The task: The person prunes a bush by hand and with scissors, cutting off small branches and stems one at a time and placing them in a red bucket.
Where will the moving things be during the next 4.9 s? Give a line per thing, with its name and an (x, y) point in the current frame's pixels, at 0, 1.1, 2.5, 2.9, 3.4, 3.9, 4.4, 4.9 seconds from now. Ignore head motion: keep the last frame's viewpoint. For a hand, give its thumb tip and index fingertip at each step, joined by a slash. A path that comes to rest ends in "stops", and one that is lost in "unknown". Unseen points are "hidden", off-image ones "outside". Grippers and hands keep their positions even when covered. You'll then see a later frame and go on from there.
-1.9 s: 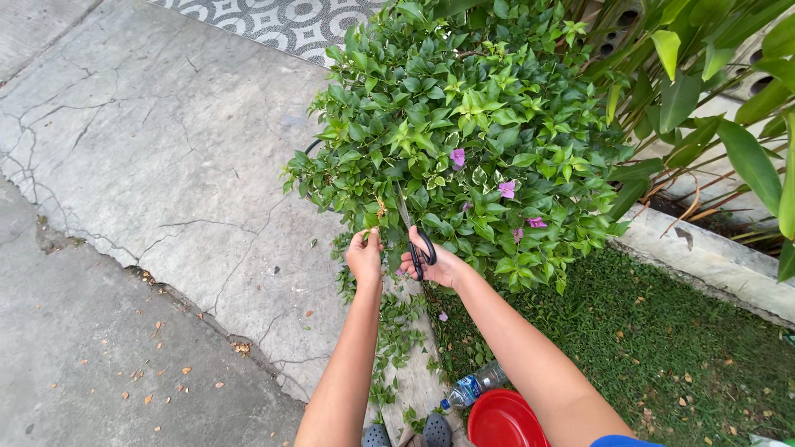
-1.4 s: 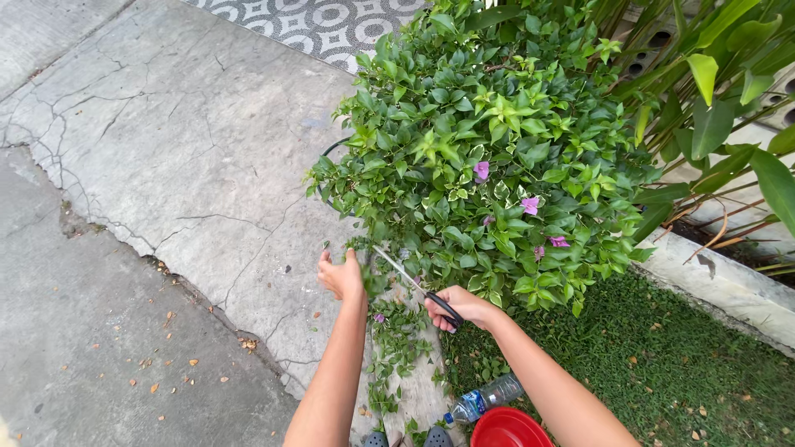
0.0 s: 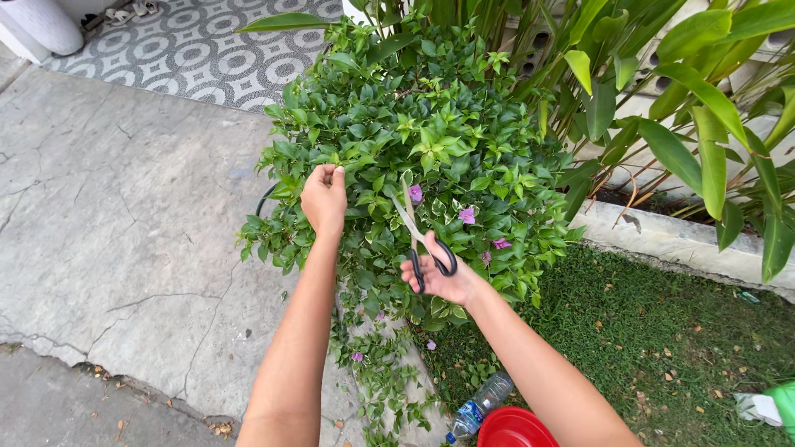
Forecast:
black-handled scissors: (417, 238) (406, 222) (481, 242) (598, 301) (757, 370) outside outside outside
light green leafy sprig: (354, 158) (367, 196) (265, 296) hidden hidden hidden hidden hidden
left hand: (339, 168)/(335, 171) (359, 207)/(360, 205) (255, 288)/(234, 290) (307, 372)/(299, 370) (407, 393)/(397, 385) (481, 345)/(471, 337) (599, 279)/(585, 275) (613, 242)/(597, 242)
right hand: (433, 233)/(407, 268) (409, 206)/(403, 246) (493, 251)/(482, 271) (630, 320)/(581, 333) outside/(720, 397) outside/(766, 406) outside outside

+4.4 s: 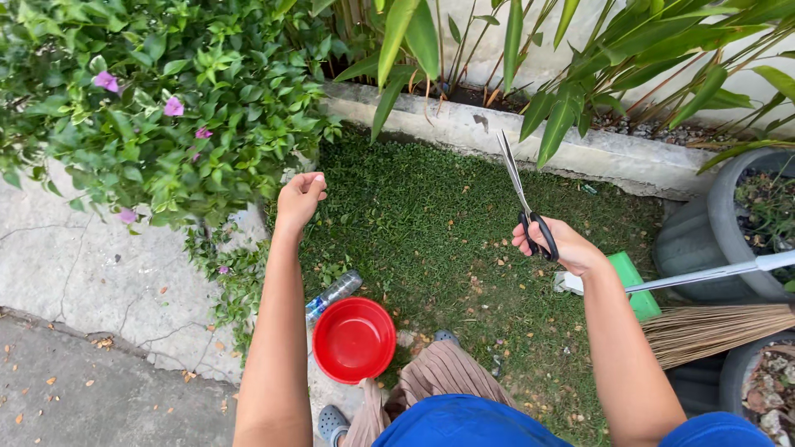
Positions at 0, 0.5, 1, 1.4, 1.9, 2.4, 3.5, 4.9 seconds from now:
black-handled scissors: (525, 206) (553, 176) (443, 161) (372, 117) (344, 125) (308, 133) (362, 113) (360, 142)
left hand: (322, 178)/(323, 176) (348, 141)/(345, 142) (324, 140)/(322, 145) (315, 138)/(314, 158) (287, 166)/(295, 173) (301, 169)/(310, 180) (292, 198)/(287, 215) (322, 203)/(324, 203)
right hand: (530, 224)/(518, 233) (558, 191)/(550, 199) (453, 173)/(455, 179) (387, 129)/(386, 135) (352, 125)/(364, 136) (310, 130)/(333, 141) (365, 124)/(386, 119) (361, 152)/(380, 140)

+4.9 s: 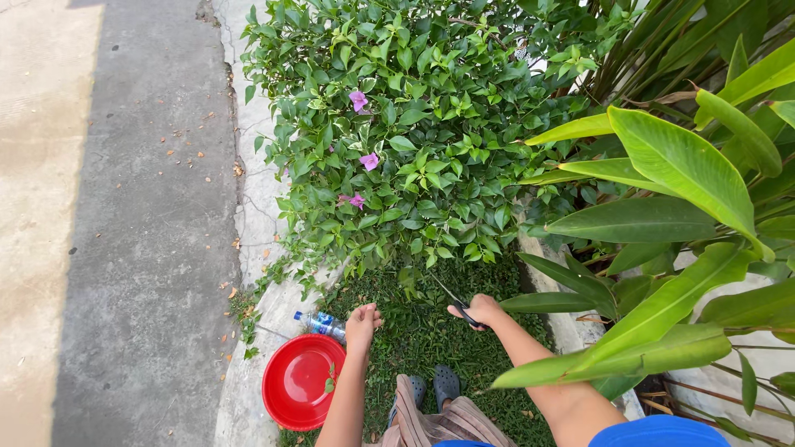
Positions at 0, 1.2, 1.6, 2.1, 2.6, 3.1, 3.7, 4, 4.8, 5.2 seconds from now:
black-handled scissors: (458, 304) (504, 264) (542, 252) (531, 262) (552, 263) (518, 275) (527, 265) (531, 260) (557, 279) (589, 231)
left hand: (371, 304)/(375, 303) (369, 314)/(373, 313) (389, 295)/(394, 293) (413, 264)/(420, 260) (430, 286)/(436, 284) (523, 276)/(523, 277) (522, 259)/(524, 260) (507, 259)/(509, 260) (497, 265)/(499, 265) (494, 265)/(496, 266)
right hand: (447, 313)/(475, 325) (504, 244)/(492, 265) (558, 231)/(545, 237) (534, 246)/(515, 265) (548, 245)/(546, 259) (507, 284)/(516, 296) (518, 254)/(515, 263) (545, 243)/(531, 249) (547, 275)/(539, 293) (578, 230)/(584, 247)

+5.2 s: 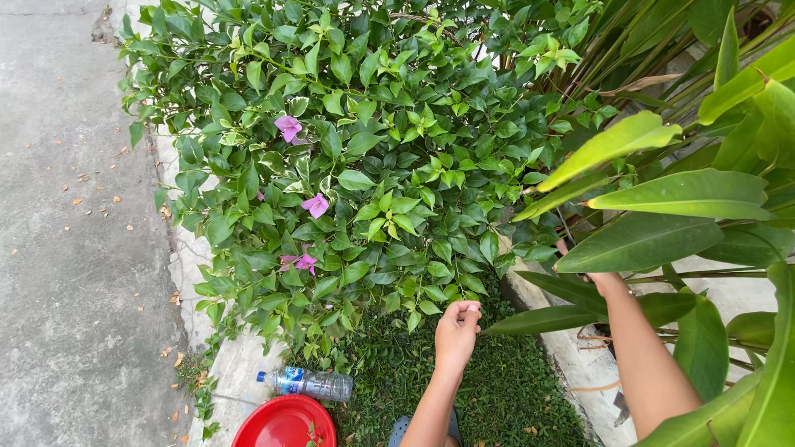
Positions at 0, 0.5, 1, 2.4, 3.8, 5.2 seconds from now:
black-handled scissors: (571, 242) (520, 348) (467, 364) outside (147, 291) (332, 225)
left hand: (475, 307)/(478, 305) (469, 313)/(472, 309) (377, 329)/(382, 322) outside outside (163, 194)/(174, 199)
right hand: (560, 243)/(568, 261) (507, 333)/(512, 362) (462, 376)/(470, 394) outside (119, 310)/(166, 324) (324, 214)/(341, 243)

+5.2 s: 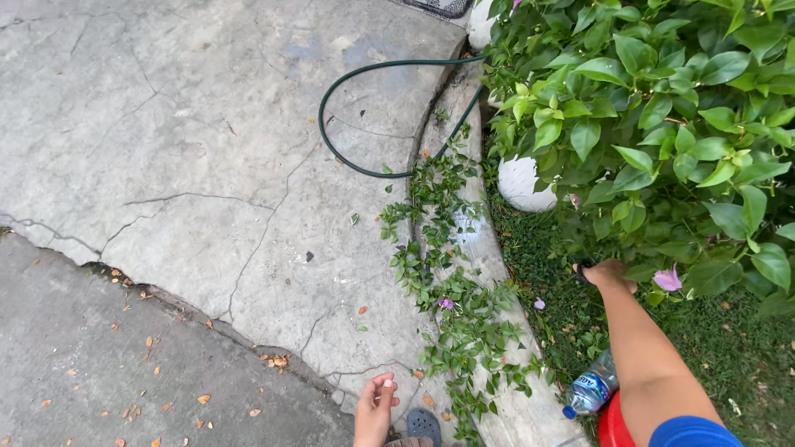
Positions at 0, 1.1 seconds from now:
black-handled scissors: (584, 267) (562, 281)
right hand: (569, 263)/(612, 275) (550, 278)/(555, 301)

